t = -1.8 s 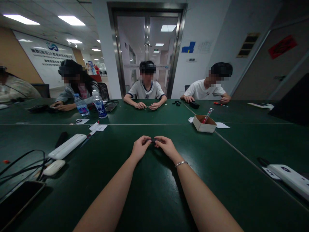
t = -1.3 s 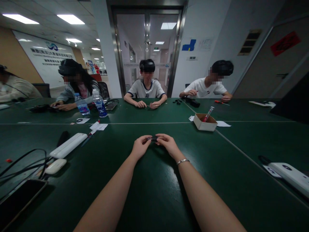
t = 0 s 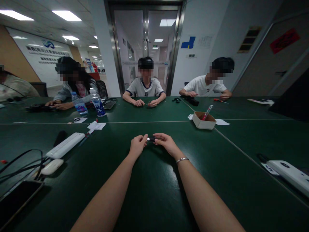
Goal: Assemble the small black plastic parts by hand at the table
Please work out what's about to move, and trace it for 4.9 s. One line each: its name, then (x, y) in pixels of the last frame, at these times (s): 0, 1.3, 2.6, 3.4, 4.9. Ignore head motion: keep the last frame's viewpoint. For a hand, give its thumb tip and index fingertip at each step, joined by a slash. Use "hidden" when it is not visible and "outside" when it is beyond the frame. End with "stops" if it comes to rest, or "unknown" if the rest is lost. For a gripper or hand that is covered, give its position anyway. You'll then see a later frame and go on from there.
left hand: (148, 135)/(147, 143) (148, 136)/(149, 137) (148, 137)/(151, 136) (148, 136)/(150, 136) (150, 138)/(150, 134)
right hand: (154, 141)/(153, 135) (155, 137)/(155, 135) (155, 139)/(154, 135) (155, 139)/(154, 135) (156, 138)/(156, 129)

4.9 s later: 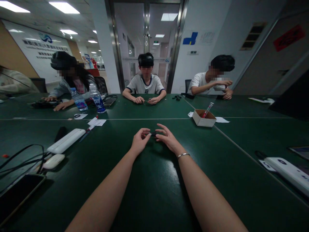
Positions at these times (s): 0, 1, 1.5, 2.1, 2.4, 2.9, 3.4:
right hand: (156, 135)/(156, 126) (155, 138)/(158, 125) (156, 133)/(156, 128) (155, 138)/(156, 127) (155, 137)/(155, 128) (155, 137)/(154, 132) (154, 141)/(154, 136)

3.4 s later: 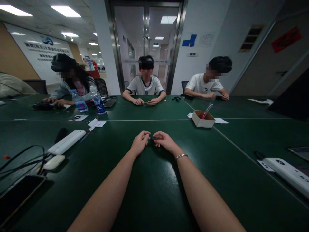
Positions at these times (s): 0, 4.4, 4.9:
small black plastic part with a silver tip: (152, 138) (147, 132) (142, 128)
left hand: (149, 134)/(150, 135) (150, 134)/(151, 132) (143, 126)/(140, 125)
right hand: (153, 141)/(153, 137) (201, 157)/(195, 149) (143, 129)/(142, 128)

